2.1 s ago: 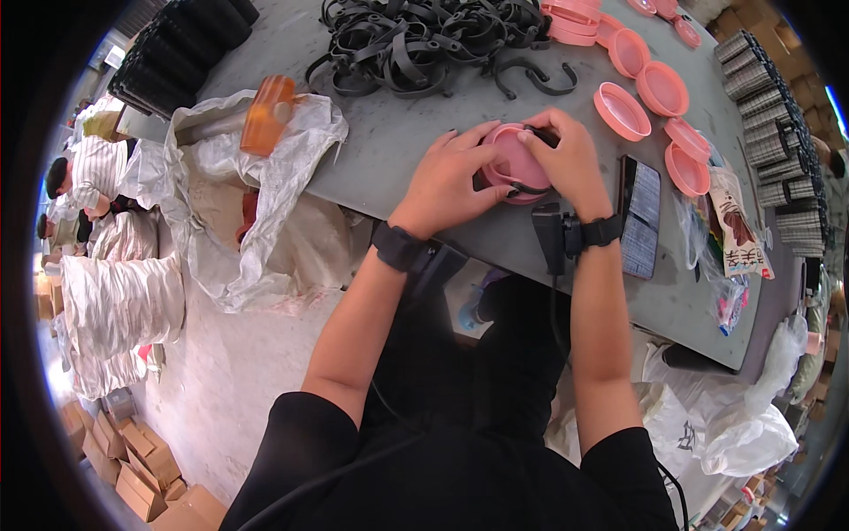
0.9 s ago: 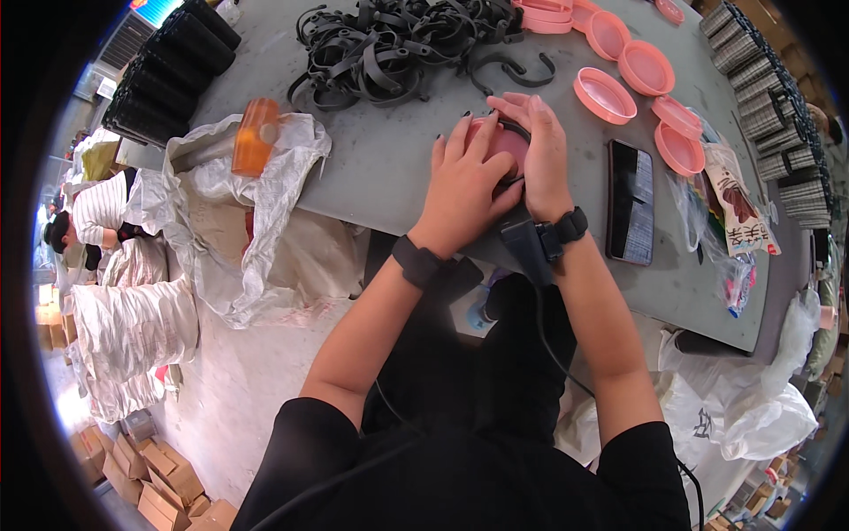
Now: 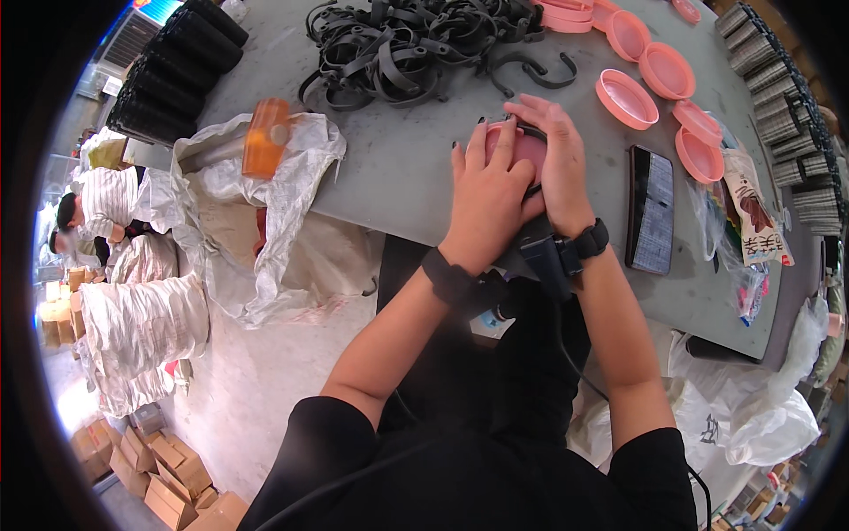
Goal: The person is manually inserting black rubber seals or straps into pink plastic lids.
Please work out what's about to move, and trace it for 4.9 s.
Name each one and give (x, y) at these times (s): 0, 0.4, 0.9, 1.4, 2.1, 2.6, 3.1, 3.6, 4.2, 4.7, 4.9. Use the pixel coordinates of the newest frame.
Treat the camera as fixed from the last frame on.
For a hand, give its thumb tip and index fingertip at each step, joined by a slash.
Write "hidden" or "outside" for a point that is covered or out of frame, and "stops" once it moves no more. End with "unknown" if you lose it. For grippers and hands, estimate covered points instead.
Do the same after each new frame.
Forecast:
pink plastic lid: (520, 153) (521, 154) (514, 154) (514, 158) (501, 168) (502, 173) (502, 174) (504, 172) (237, 211) hidden hidden
black curved strap: (541, 139) (545, 149) (541, 152) (541, 155) (479, 134) (476, 139) (475, 140) (479, 140) (210, 214) hidden hidden
pink plastic lid: (626, 100) (626, 100) (626, 100) (626, 100) (626, 100) (626, 100) (626, 100) (626, 100) (630, 96) (480, 149) (486, 148)
left hand: (540, 192)/(523, 174) (535, 194)/(526, 180) (527, 192)/(518, 184) (523, 194)/(519, 181) (472, 159)/(472, 124) (469, 164)/(472, 134) (474, 166)/(474, 130) (470, 164)/(476, 130) (219, 239)/(212, 214) (444, 170)/(435, 119) (491, 190)/(485, 145)
right hand: (557, 106)/(521, 100) (559, 111)/(533, 101) (558, 116)/(538, 105) (544, 135)/(533, 126) (532, 142)/(526, 131) (530, 141)/(525, 135) (529, 142)/(525, 135) (530, 140)/(525, 134) (600, 116)/(614, 102) (505, 131)/(509, 112) (536, 107)/(544, 85)

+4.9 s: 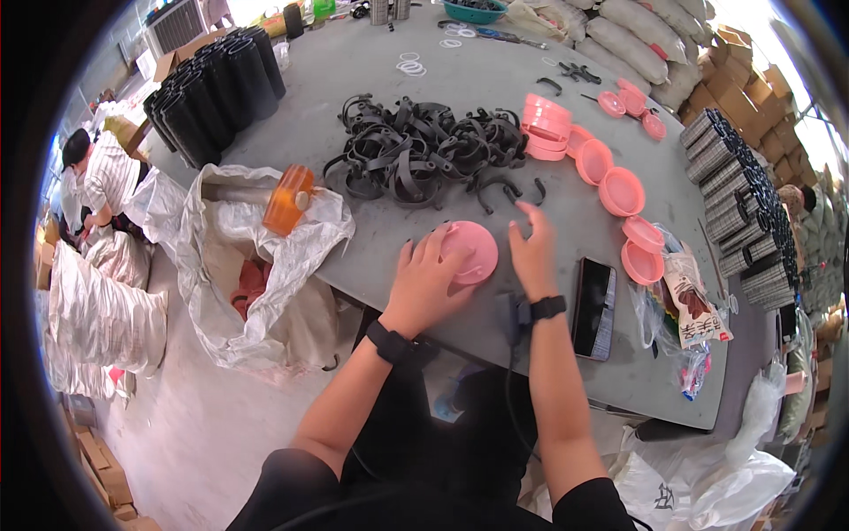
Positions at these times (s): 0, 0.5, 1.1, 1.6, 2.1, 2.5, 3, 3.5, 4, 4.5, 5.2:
pink plastic lid: (467, 252) (462, 251) (458, 245) (459, 250) (457, 250) (457, 249) (459, 248) (459, 246) (462, 248) (465, 246) (472, 274)
black curved strap: (533, 200) (518, 210) (478, 228) (480, 235) (485, 237) (478, 236) (480, 240) (479, 237) (482, 236) (489, 236) (506, 266)
left hand: (464, 287)/(465, 250) (465, 282)/(459, 271) (454, 276)/(453, 264) (467, 284)/(457, 264) (458, 282)/(456, 263) (457, 285)/(457, 267) (457, 283)/(458, 259) (456, 281)/(457, 264) (466, 289)/(468, 270) (465, 283)/(469, 264) (466, 305)/(465, 283)
right hand: (509, 223)/(519, 204) (508, 212)/(516, 208) (481, 277)/(482, 265) (482, 283)/(482, 272) (481, 282)/(483, 268) (480, 282)/(484, 270) (479, 283)/(479, 269) (480, 280)/(480, 269) (488, 282)/(492, 274) (487, 281)/(487, 269) (494, 256)/(501, 254)

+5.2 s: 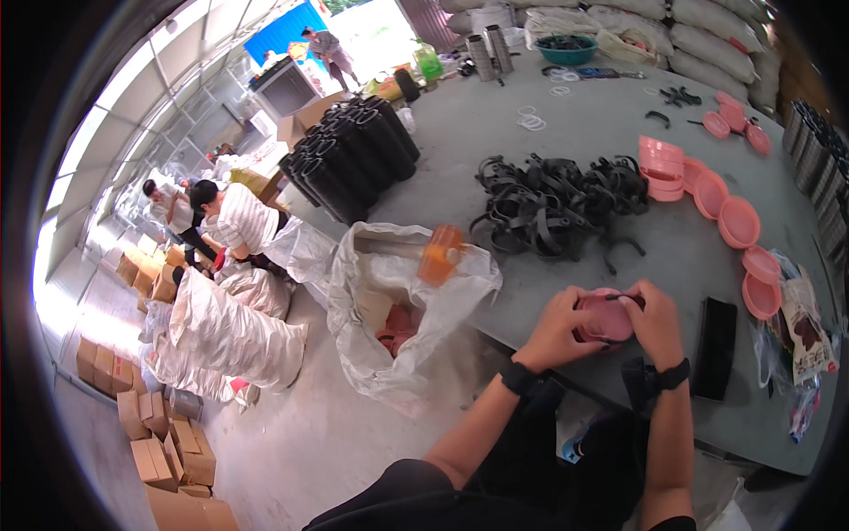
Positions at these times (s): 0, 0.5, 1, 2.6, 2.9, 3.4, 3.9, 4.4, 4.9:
pink plastic lid: (605, 317) (601, 314) (599, 317) (607, 316) (621, 310) (615, 306) (602, 326) stops
black curved strap: (634, 308) (623, 327) (623, 332) (616, 336) (618, 321) (620, 299) (592, 296) (589, 296) (586, 335)
left hand: (599, 346)/(599, 326) (588, 345)/(587, 330) (590, 347)/(590, 329) (617, 338)/(605, 300) (637, 337)/(624, 312) (626, 331)/(619, 316) (576, 330)/(594, 303) (598, 345)/(583, 290) (602, 350)/(588, 291)
right hand: (625, 299)/(631, 297) (618, 291)/(622, 284) (614, 291)/(615, 285) (606, 280)/(596, 277) (634, 277)/(616, 269) (633, 271)/(615, 257) (616, 282)/(605, 273) (607, 283)/(601, 272) (608, 285)/(605, 271)

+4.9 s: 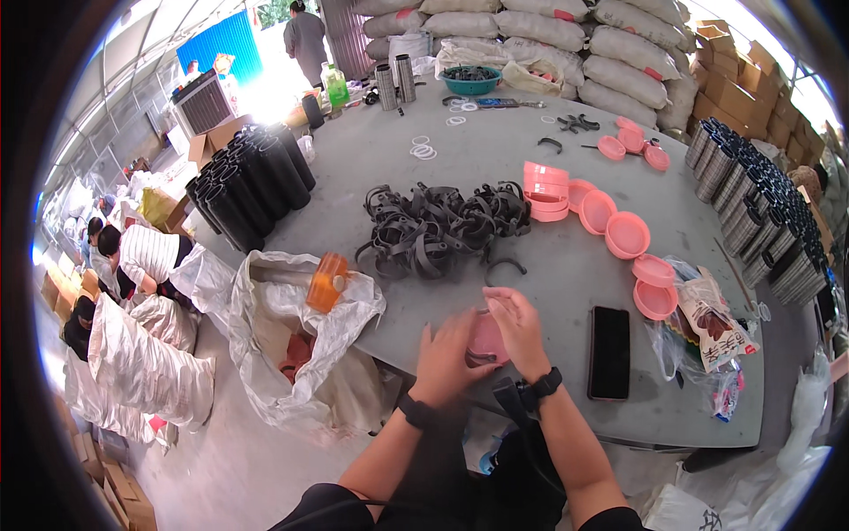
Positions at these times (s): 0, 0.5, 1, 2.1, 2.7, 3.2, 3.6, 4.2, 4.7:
pink plastic lid: (488, 339) (483, 336) (280, 347) hidden hidden hidden hidden hidden hidden
black curved strap: (475, 353) (457, 340) (277, 356) hidden hidden hidden hidden hidden hidden
black curved strap: (503, 262) (503, 262) (503, 262) (503, 262) (503, 262) (538, 263) (563, 266) (560, 270) (546, 282)
stack of pink lids: (545, 182) (545, 182) (545, 182) (551, 181) (511, 179) (447, 314) (442, 308) (433, 302) (433, 302)
pink plastic lid: hidden hidden hidden hidden hidden (472, 328) (477, 326) (490, 337) (499, 321)
left hand: (494, 366)/(474, 312) (486, 364)/(463, 310) (287, 349)/(245, 330) (545, 199)/(544, 169) (483, 174)/(498, 183) (450, 325)/(433, 290) (461, 336)/(437, 288) (478, 371)/(490, 349) (488, 347)/(498, 333)
right hand: (492, 305)/(489, 292) (516, 289)/(508, 282) (510, 293)/(520, 272) (491, 303)/(512, 273) (500, 298)/(525, 271) (540, 299)/(554, 278) (544, 287)/(549, 284) (551, 269)/(553, 269) (527, 288)/(530, 279)

